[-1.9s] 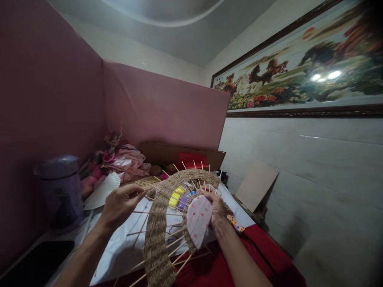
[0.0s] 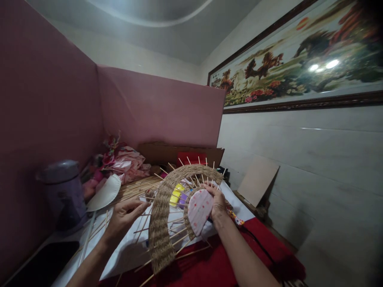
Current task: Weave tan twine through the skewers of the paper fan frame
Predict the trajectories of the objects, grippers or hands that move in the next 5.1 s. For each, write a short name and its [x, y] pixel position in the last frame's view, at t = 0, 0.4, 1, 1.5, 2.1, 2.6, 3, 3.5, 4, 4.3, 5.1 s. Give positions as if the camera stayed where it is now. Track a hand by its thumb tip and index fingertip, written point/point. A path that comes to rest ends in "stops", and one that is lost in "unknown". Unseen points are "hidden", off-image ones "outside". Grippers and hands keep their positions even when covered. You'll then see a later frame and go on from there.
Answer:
woven skewer fan frame: [185, 204] [187, 201] [189, 199] [190, 199] [191, 195] [194, 192] [196, 189] [197, 189] [195, 190] [195, 190] [198, 188]
tan twine: [148, 203] [151, 206] [148, 203] [146, 204] [147, 205] [152, 207] [153, 206] [152, 204] [149, 205] [149, 208] [154, 209]
left hand: [149, 204]/[151, 209] [151, 209]/[155, 207] [146, 204]/[153, 207] [143, 195]/[153, 208] [148, 200]/[155, 208] [151, 209]/[156, 207] [153, 208]/[156, 200] [152, 208]/[153, 208] [140, 195]/[155, 206] [140, 194]/[159, 207] [156, 210]/[157, 206]
right hand: [204, 186]/[206, 183] [207, 186]/[209, 183] [210, 185]/[211, 183] [209, 186]/[209, 183] [211, 185]/[212, 184] [214, 184]/[217, 182] [215, 184]/[218, 182] [216, 183]/[218, 181] [215, 184]/[215, 183] [216, 184]/[215, 184] [218, 183]/[220, 182]

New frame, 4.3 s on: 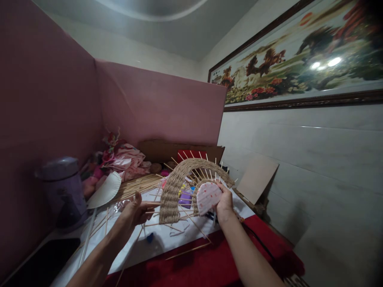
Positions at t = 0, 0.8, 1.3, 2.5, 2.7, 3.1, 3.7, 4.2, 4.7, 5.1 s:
woven skewer fan frame: [196, 187] [198, 185] [199, 185] [202, 183] [201, 183] [198, 182] [187, 177] [184, 179] [188, 176] [185, 179]
tan twine: [150, 206] [155, 206] [156, 208] [151, 207] [150, 209] [157, 211] [149, 202] [145, 203] [155, 201] [157, 205]
left hand: [140, 191]/[160, 204] [157, 207]/[158, 204] [157, 209]/[159, 210] [148, 208]/[157, 203] [149, 208]/[159, 204] [158, 212]/[163, 210] [150, 197]/[143, 213] [144, 199]/[155, 201] [152, 204]/[156, 202] [159, 208]/[159, 207]
right hand: [216, 182]/[215, 182] [219, 180]/[221, 180] [220, 179]/[223, 179] [222, 181]/[222, 180] [221, 181]/[220, 180] [220, 182]/[219, 181] [203, 177]/[197, 177] [187, 181]/[188, 178] [191, 179]/[192, 176] [188, 178]/[188, 179]

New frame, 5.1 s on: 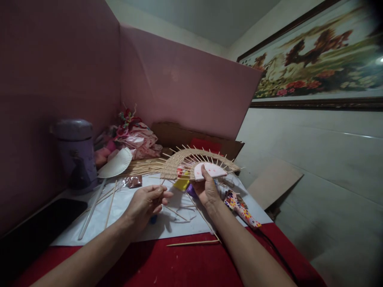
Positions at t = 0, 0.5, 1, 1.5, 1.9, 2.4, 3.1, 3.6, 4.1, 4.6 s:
woven skewer fan frame: [200, 163] [195, 182] stops
tan twine: [164, 187] [170, 190] [163, 190] [164, 193] [165, 195] stops
left hand: [166, 189]/[166, 188] [165, 194]/[165, 189] [165, 194]/[165, 190] [167, 196]/[164, 199] [167, 195]/[166, 197] [165, 197]/[167, 200] [169, 196]/[168, 198] [168, 198]/[168, 198] [174, 197]/[166, 208] [170, 197]/[165, 207]
right hand: [201, 166]/[201, 167] [177, 185]/[181, 202] [162, 195]/[159, 193] [165, 193]/[166, 197] [166, 192]/[166, 197] [166, 197]/[165, 198] stops

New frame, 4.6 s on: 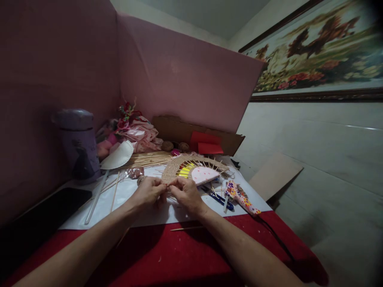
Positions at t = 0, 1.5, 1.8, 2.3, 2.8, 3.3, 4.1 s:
tan twine: [167, 186] [171, 183] [169, 186] [169, 186] [175, 188] [172, 187] [168, 188]
right hand: [169, 187]/[168, 189] [175, 180]/[174, 177] [171, 186]/[170, 189] [171, 187]/[170, 190] [187, 176]/[185, 179] [177, 185]/[176, 193] outside

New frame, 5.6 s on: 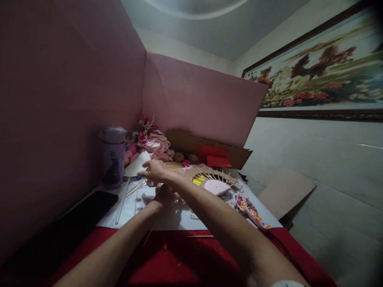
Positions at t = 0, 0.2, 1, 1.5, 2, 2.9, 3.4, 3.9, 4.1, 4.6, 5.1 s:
woven skewer fan frame: [208, 179] [208, 179] [208, 179] [205, 177] [208, 175] [228, 164] [229, 165] [231, 166] [231, 167] [237, 165] [247, 168]
tan twine: hidden [182, 193] [185, 197] [175, 186] [181, 186] [190, 187] [185, 186] [186, 183] [183, 181] [183, 179] [183, 185]
left hand: [184, 184]/[183, 183] [180, 194]/[181, 197] [180, 194]/[182, 199] [174, 183]/[175, 186] [180, 186]/[182, 187] [187, 184]/[182, 182] [183, 184]/[181, 179] [183, 180]/[179, 179] [185, 180]/[182, 183] [183, 180]/[178, 189] [184, 188]/[180, 194]
right hand: [139, 173]/[143, 169] [164, 162]/[162, 167] [198, 183]/[196, 194] [200, 183]/[193, 190] [206, 175]/[194, 177] [210, 175]/[199, 173] unknown

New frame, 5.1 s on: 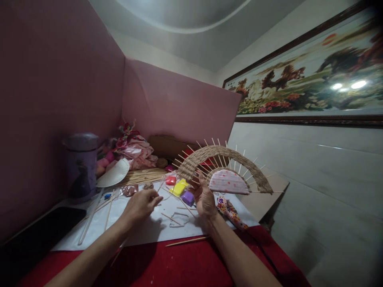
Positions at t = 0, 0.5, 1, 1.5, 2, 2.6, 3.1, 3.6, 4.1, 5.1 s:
woven skewer fan frame: [224, 171] [211, 169] [206, 170] [205, 169] [200, 170] stops
tan twine: [162, 194] [156, 192] [155, 191] stops
left hand: [163, 196]/[159, 204] [158, 186]/[160, 184] [156, 186]/[157, 186] [157, 186]/[152, 188] [155, 182]/[151, 187] [157, 182]/[151, 191] [157, 183]/[152, 193] [154, 182]/[149, 194] [155, 181]/[150, 192] [157, 182]/[152, 194]
right hand: [200, 174]/[195, 170] [184, 186]/[177, 184] [191, 181]/[183, 177] [191, 180]/[182, 180] [190, 181]/[177, 183] [190, 181]/[179, 184] [190, 181]/[180, 184] [192, 180]/[178, 183] [193, 179]/[178, 184] [193, 180]/[184, 177]

